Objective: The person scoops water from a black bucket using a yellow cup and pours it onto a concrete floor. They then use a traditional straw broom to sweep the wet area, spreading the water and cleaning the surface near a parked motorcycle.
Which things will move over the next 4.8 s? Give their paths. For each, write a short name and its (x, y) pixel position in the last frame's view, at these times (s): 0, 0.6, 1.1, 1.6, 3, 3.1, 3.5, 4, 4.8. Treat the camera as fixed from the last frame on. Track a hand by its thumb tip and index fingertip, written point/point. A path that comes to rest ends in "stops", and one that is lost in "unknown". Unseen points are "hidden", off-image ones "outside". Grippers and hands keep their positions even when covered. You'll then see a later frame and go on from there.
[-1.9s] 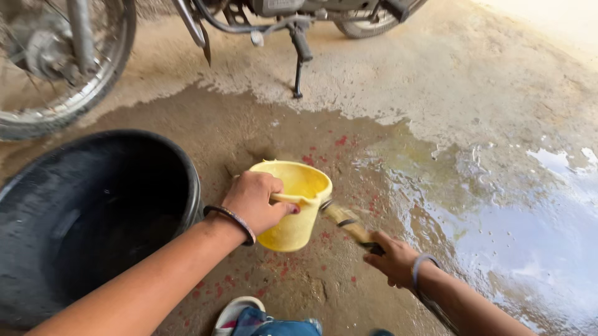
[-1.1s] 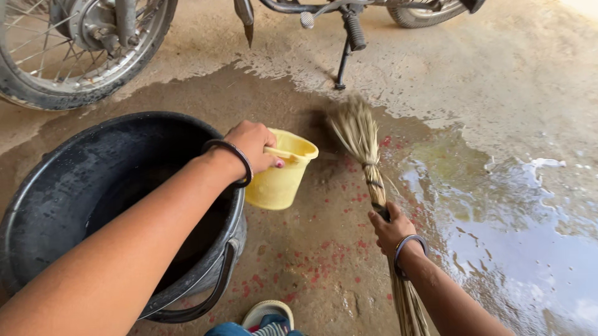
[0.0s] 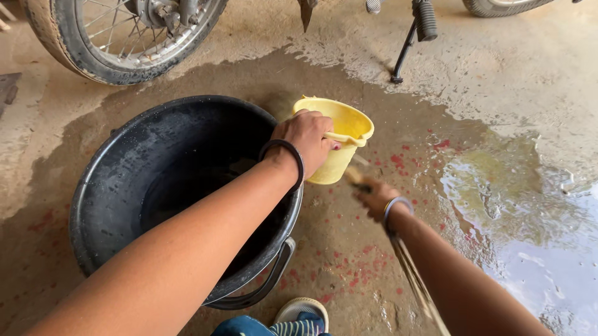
yellow plastic mug: (335, 142) (335, 145) (339, 150) (337, 155) (337, 167) (337, 167) (339, 166) (341, 152) (338, 155)
straw hand broom: (355, 175) (378, 173) (409, 199) (537, 243) (490, 225) (475, 209) (414, 177) (349, 188) (366, 176)
left hand: (338, 143)/(325, 138) (337, 145)/(326, 139) (341, 147)/(325, 138) (339, 152)/(324, 141) (340, 164)/(329, 150) (341, 164)/(330, 151) (341, 166)/(330, 154) (337, 153)/(329, 146) (340, 154)/(329, 147)
right hand: (356, 195)/(360, 186) (388, 207)/(391, 200) (425, 246)/(429, 240) (535, 273)/(537, 282) (495, 271)/(505, 272) (480, 256)/(490, 257) (427, 210)/(436, 209) (362, 213)/(364, 190) (380, 203)/(387, 195)

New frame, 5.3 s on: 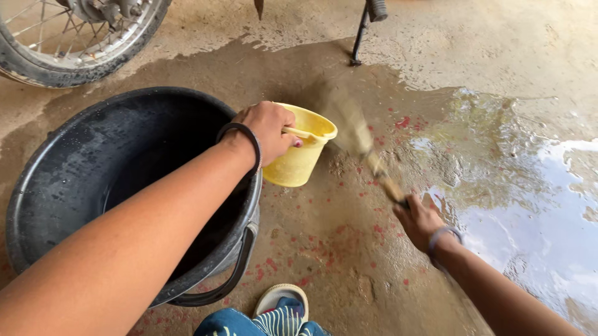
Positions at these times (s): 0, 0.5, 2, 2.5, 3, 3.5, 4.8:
yellow plastic mug: (298, 146) (308, 149) (318, 186) (314, 204) (314, 209) (320, 205) (313, 199)
straw hand broom: (377, 168) (518, 191) (531, 221) (462, 238) (464, 314) (493, 249) (502, 248)
left hand: (300, 142)/(289, 134) (306, 148)/(296, 138) (307, 191)/(297, 181) (306, 206)/(297, 193) (308, 212)/(300, 199) (314, 213)/(307, 200) (310, 206)/(307, 194)
right hand: (396, 209)/(405, 208) (512, 226)/(525, 236) (537, 256)/(547, 263) (509, 284)/(512, 282) outside (512, 312)/(522, 324) (491, 265)/(481, 266)

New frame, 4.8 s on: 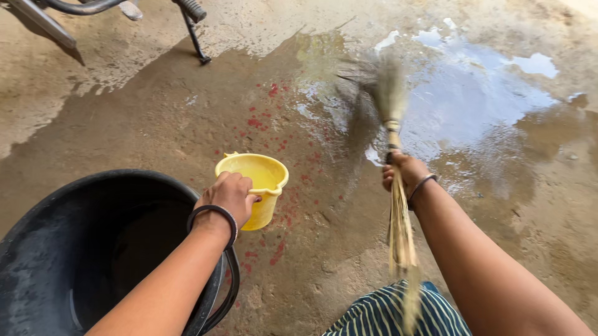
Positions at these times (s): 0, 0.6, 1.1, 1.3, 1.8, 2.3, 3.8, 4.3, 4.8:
yellow plastic mug: (254, 191) (253, 193) (252, 199) (252, 202) (253, 200) (251, 199) (404, 124) (370, 143) (375, 161)
straw hand broom: (393, 140) (399, 151) (443, 154) (434, 128) (363, 165) (397, 159) (476, 179) (479, 155) (542, 153)
left hand: (256, 198)/(247, 191) (252, 200)/(243, 193) (249, 209)/(237, 204) (248, 210)/(236, 206) (248, 209)/(235, 203) (243, 207)/(231, 201) (402, 124)/(399, 119) (368, 145)/(365, 140) (369, 161)/(368, 156)
right hand: (394, 155)/(389, 160) (422, 178)/(432, 184) (487, 170)/(491, 173) (452, 150)/(462, 155) (397, 177)/(399, 177) (443, 180)/(446, 180) (521, 200)/(525, 199) (521, 192)/(525, 193) (571, 177)/(581, 186)

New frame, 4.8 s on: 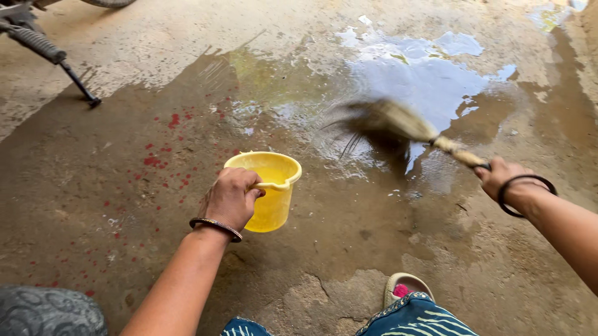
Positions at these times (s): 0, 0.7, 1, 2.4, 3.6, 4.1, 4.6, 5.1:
yellow plastic mug: (265, 191) (236, 193) (256, 178) (279, 183) (238, 183) (200, 154) (187, 184) (197, 184)
straw hand broom: (448, 147) (336, 156) (354, 182) (506, 188) (397, 158) (361, 188) (359, 144) (382, 131)
left hand: (259, 192)/(256, 187) (231, 195)/(228, 187) (251, 176)/(249, 170) (271, 183)/(271, 178) (230, 193)/(241, 183) (203, 168)/(198, 160) (189, 196)/(185, 184) (196, 195)/(194, 184)
right hand: (475, 169)/(488, 175) (364, 173)/(372, 176) (393, 210)/(398, 211) (500, 207)/(494, 216) (406, 189)/(413, 193) (406, 207)/(407, 205) (374, 174)/(386, 174) (404, 152)/(415, 150)

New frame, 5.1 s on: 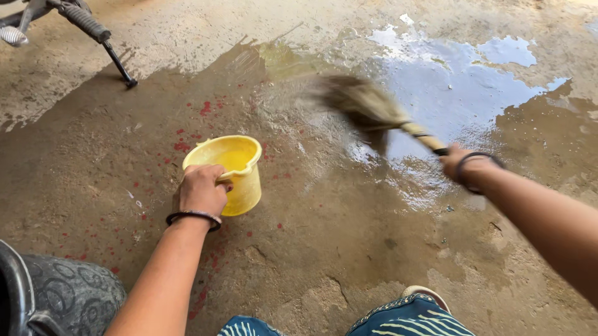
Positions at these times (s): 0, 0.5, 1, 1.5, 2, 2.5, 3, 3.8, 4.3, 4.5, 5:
yellow plastic mug: (227, 175) (259, 156) (273, 170) (259, 185) (256, 181) (293, 183) (436, 155) (332, 133) (227, 169) (226, 175) (212, 185)
straw hand broom: (419, 134) (416, 226) (538, 175) (534, 192) (470, 162) (541, 234) (574, 278) (507, 181) (509, 192) (468, 176) (388, 208)
left hand: (225, 186)/(223, 174) (261, 169)/(259, 156) (268, 180)/(271, 172) (254, 195)/(256, 189) (253, 189)/(256, 179) (293, 187)/(291, 182) (472, 183)/(468, 173) (331, 140)/(324, 135) (222, 178)/(220, 171) (223, 181)/(219, 173) (215, 186)/(208, 181)
right hand: (440, 158)/(453, 157) (469, 255)/(472, 244) (550, 203)/(568, 211) (534, 213)/(532, 228) (470, 180)/(473, 193) (519, 224)/(515, 226) (554, 257)/(543, 258) (496, 190)/(500, 201) (485, 198)/(488, 205) (455, 197)/(467, 204) (436, 240)/(437, 235)

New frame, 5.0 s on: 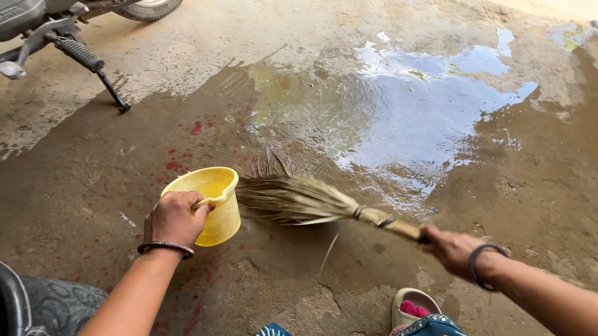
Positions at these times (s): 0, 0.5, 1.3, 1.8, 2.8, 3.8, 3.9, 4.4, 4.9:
yellow plastic mug: (206, 205) (183, 205) (159, 218) (151, 224) (215, 204) (175, 212) (170, 217) (165, 220) (210, 218)
straw hand broom: (377, 217) (351, 209) (311, 205) (387, 157) (531, 202) (363, 171) (318, 194) (393, 157) (491, 204)
left hand: (208, 207)/(201, 203) (183, 208)/(177, 204) (161, 217)/(154, 213) (153, 222)/(146, 217) (216, 204)/(208, 199) (176, 211)/(169, 206) (170, 215)/(163, 210) (163, 219)/(158, 213) (208, 216)/(203, 209)
right hand: (425, 245)/(426, 241) (403, 241)/(407, 238) (359, 231)/(364, 230) (401, 186)/(411, 191) (555, 234)/(570, 235) (397, 207)/(404, 205) (366, 219)/(371, 218) (417, 184)/(423, 188) (473, 214)/(469, 223)

